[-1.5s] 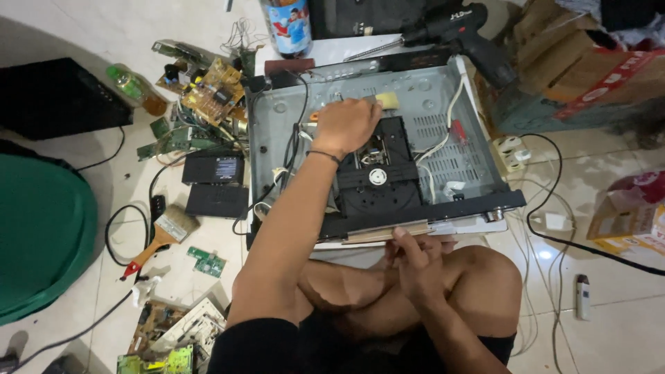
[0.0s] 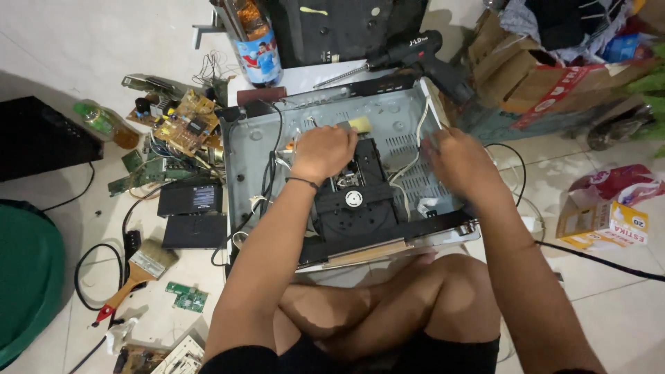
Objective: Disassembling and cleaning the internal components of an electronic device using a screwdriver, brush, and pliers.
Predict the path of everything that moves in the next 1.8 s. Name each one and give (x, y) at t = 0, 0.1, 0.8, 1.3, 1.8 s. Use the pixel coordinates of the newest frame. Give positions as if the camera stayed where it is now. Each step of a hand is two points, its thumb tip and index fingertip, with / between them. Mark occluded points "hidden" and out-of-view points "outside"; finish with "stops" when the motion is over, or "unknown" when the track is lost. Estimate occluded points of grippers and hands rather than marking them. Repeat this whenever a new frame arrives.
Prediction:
left hand: (352, 124)/(334, 153) (352, 123)/(335, 154) (373, 132)/(336, 156) (378, 136)/(336, 155) (378, 136)/(337, 147)
right hand: (431, 155)/(435, 144) (429, 154)/(433, 151) (478, 193)/(445, 210) (430, 221)/(412, 235) (431, 258)/(420, 258)

